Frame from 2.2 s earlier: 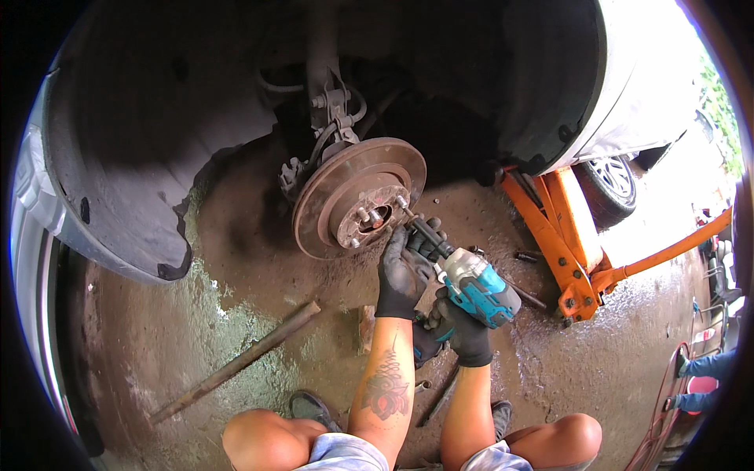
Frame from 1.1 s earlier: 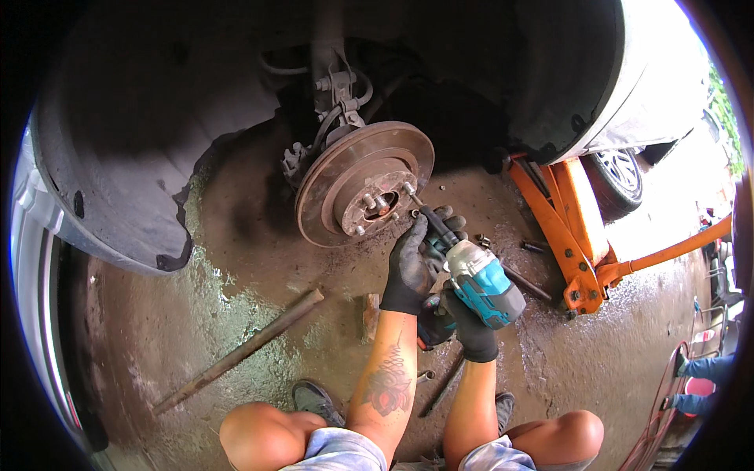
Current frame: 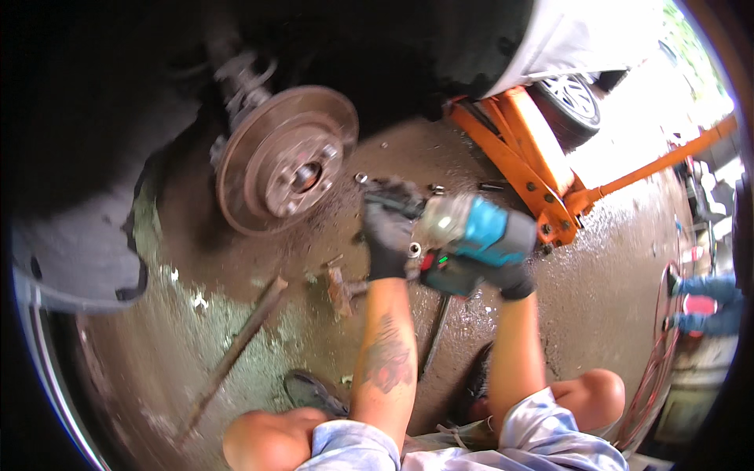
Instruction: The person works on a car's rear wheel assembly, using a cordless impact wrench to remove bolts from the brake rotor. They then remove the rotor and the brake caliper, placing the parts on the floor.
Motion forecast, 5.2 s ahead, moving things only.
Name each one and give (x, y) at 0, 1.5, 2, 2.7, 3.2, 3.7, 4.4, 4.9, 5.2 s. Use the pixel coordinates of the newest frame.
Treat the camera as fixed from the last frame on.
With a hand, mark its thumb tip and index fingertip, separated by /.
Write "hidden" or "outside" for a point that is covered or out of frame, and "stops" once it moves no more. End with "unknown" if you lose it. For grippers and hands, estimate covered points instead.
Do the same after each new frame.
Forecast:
teal cordless impact wrench: (474, 230) (537, 195) (535, 185) stops
rusty brake rotor: (287, 160) (287, 160) (287, 160) (297, 161) (298, 155) (302, 162) (368, 244) (410, 276) (494, 284)
wheel hub with studs and dust shield: (305, 177) (305, 177) (305, 177) (311, 179) (314, 176) (303, 172) (290, 167) stops
left hand: (369, 186)/(389, 183) (300, 261)/(303, 266) (222, 220)/(239, 220) (247, 209)/(255, 218) (237, 216)/(255, 228) (226, 218)/(246, 231) (291, 285)/(315, 283) (369, 247)/(383, 242) (418, 245)/(422, 239)
right hand: (453, 257)/(448, 237) (515, 209)/(513, 201) (465, 234)/(464, 225) (364, 95)/(343, 105) (374, 87)/(358, 114) (378, 98)/(367, 98) (445, 177)/(425, 193) (461, 298)/(456, 273) (524, 314)/(519, 293)

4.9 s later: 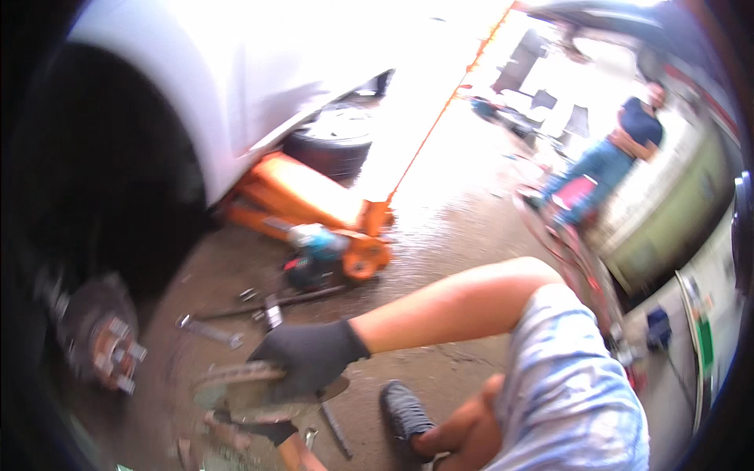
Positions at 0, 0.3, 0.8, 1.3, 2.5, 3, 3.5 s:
rusty brake rotor: (262, 390) (324, 361) (418, 318) (415, 318) (404, 315) stops
left hand: (220, 381)/(229, 369) (260, 355)/(262, 346) (269, 350)/(278, 359) (285, 342)/(292, 355) unknown
right hand: (284, 402)/(273, 379) (366, 373)/(352, 357) (444, 296)/(438, 302) (445, 301)/(437, 307) (626, 380)/(619, 388) unknown

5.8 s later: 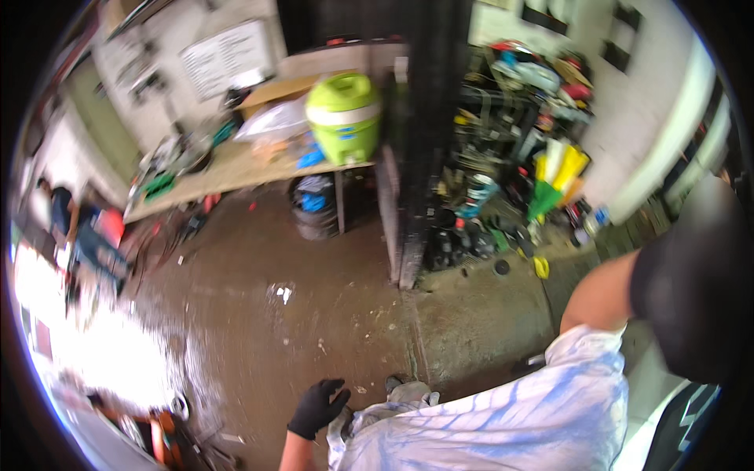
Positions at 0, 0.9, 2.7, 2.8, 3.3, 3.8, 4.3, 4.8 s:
left hand: (349, 394)/(343, 384) outside (181, 462)/(183, 461) (167, 458)/(169, 457) (147, 447)/(148, 445) outside outside outside

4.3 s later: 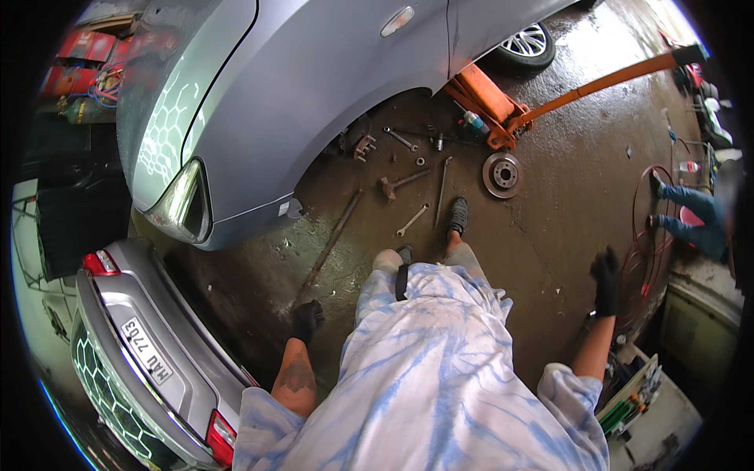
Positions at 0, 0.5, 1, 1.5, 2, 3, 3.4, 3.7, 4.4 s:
teal cordless impact wrench: (475, 122) (475, 122) (475, 122) (475, 122) (475, 122) (463, 118) (402, 124) (379, 122) (371, 118)
left hand: (314, 300)/(319, 306) (320, 290)/(325, 291) (319, 255)/(320, 257) (300, 225)/(304, 229) (450, 212)/(448, 211) (431, 140)/(435, 138) (386, 128)/(400, 115) (369, 132)/(376, 117) (357, 129)/(369, 111)
right hand: (599, 258)/(604, 247) (631, 71)/(636, 67) (515, 207)/(516, 218) (519, 314)/(515, 317) (485, 234)/(497, 228) (465, 127)/(465, 124) (410, 135)/(407, 124) (388, 128)/(386, 117) (383, 121)/(381, 113)

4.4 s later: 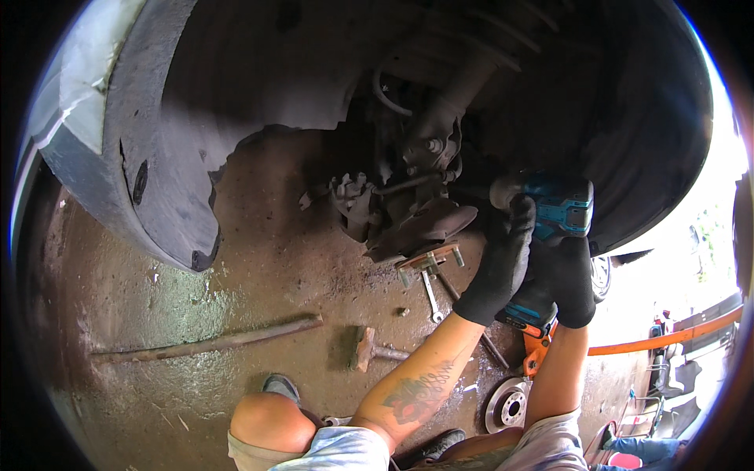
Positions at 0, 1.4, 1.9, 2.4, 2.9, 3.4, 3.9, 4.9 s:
teal cordless impact wrench: (545, 208) (535, 205) (546, 205) (533, 203) (512, 200) (533, 306) (488, 316) (488, 321)
grey brake caliper: (352, 203) (352, 203) (352, 203) (352, 203) hidden hidden hidden (426, 244)
left hand: (528, 200)/(537, 197) (488, 184)/(516, 181) (501, 186)/(517, 186) (465, 202)/(459, 178) (410, 194)/(407, 180) (377, 180)/(378, 175) (344, 202)/(344, 194) (442, 185)/(424, 188)
right hand: (538, 236)/(543, 219) (518, 246)/(513, 231) (525, 239)/(524, 236) (516, 241)/(516, 218) (500, 246)/(502, 220) (520, 323)/(521, 304) (487, 326)/(493, 305) (490, 332)/(492, 316)

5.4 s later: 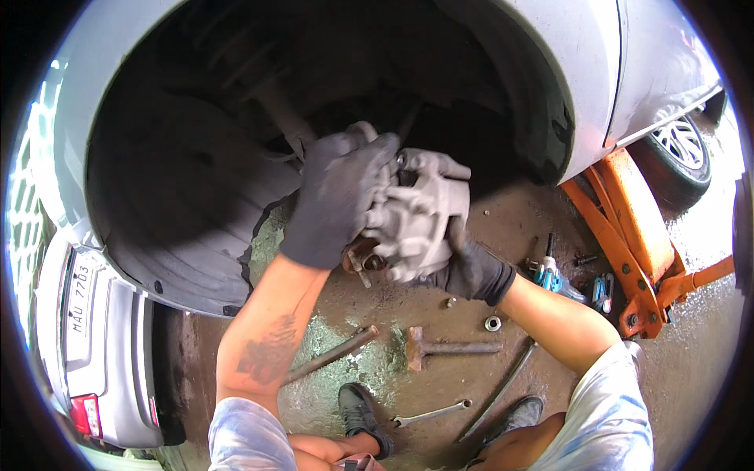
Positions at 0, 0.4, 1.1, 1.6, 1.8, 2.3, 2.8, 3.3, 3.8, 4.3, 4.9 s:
grey brake caliper: (418, 212) (470, 165) (454, 173) (449, 196) (451, 210) (445, 213) (438, 216) stops
wheel hub with studs and dust shield: (368, 258) (368, 258) (372, 252) (373, 250) (381, 248) (382, 248) (369, 254) stops
left hand: (383, 151)/(381, 161) (379, 160)/(361, 134) (361, 214)/(329, 193) (360, 214)/(328, 192) (362, 217)/(327, 198) (366, 216)/(336, 204) (268, 199)/(275, 193) (274, 188)/(281, 179) (262, 207)/(262, 193) (268, 196)/(275, 187) (294, 208)/(294, 195)
right hand: (459, 226)/(390, 217) (488, 158)/(455, 166) (461, 172)/(455, 177) (462, 189)/(440, 199) (461, 197)/(447, 208) (462, 183)/(470, 171) (511, 244)/(517, 231) (474, 280)/(476, 265) (534, 216)/(545, 201) (566, 286)/(589, 244) (558, 300)/(559, 267)

